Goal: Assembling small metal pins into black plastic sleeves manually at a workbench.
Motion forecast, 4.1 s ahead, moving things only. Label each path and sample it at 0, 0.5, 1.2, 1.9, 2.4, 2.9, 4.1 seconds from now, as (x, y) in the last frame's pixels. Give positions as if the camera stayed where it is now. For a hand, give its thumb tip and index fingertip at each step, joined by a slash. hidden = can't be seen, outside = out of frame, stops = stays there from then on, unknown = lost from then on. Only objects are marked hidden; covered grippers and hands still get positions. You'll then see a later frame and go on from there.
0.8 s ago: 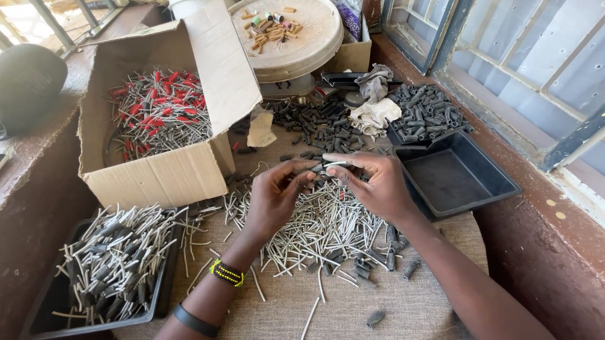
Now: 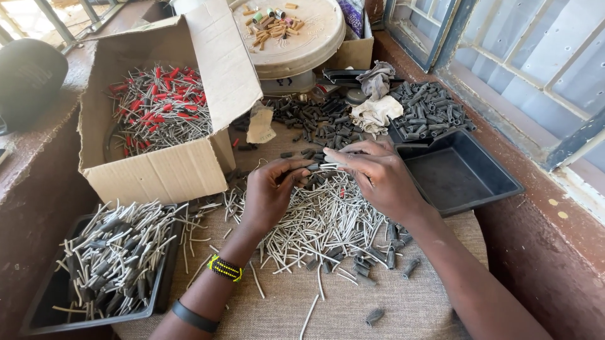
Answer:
black plastic sleeve: (314, 167) (315, 171) (302, 163) (309, 168) (318, 172) (303, 166) (307, 169)
thin metal pin: (329, 165) (328, 170) (317, 163) (324, 169) (328, 171) (318, 165) hidden
right hand: (348, 166)/(332, 154) (340, 169)/(322, 151) (342, 220)/(333, 208) (342, 170)/(334, 166) (332, 170)/(324, 161) (345, 218)/(346, 211) (333, 198)/(332, 195)

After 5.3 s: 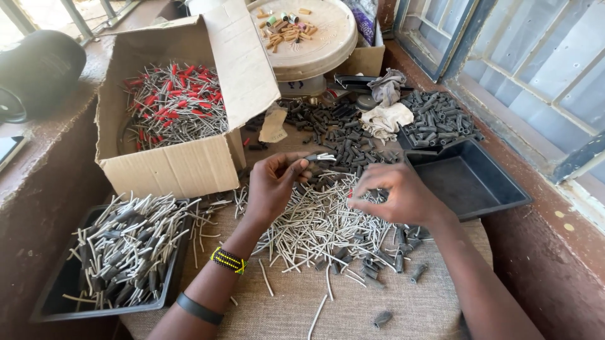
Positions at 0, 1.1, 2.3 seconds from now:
black plastic sleeve: (312, 158) (328, 170) (317, 163)
thin metal pin: hidden (345, 168) (332, 161)
left hand: (305, 161)/(307, 154) (322, 174)/(325, 163) (312, 169)/(315, 160)
right hand: (349, 202)/(356, 207) (353, 168)/(355, 163) (357, 212)/(356, 205)

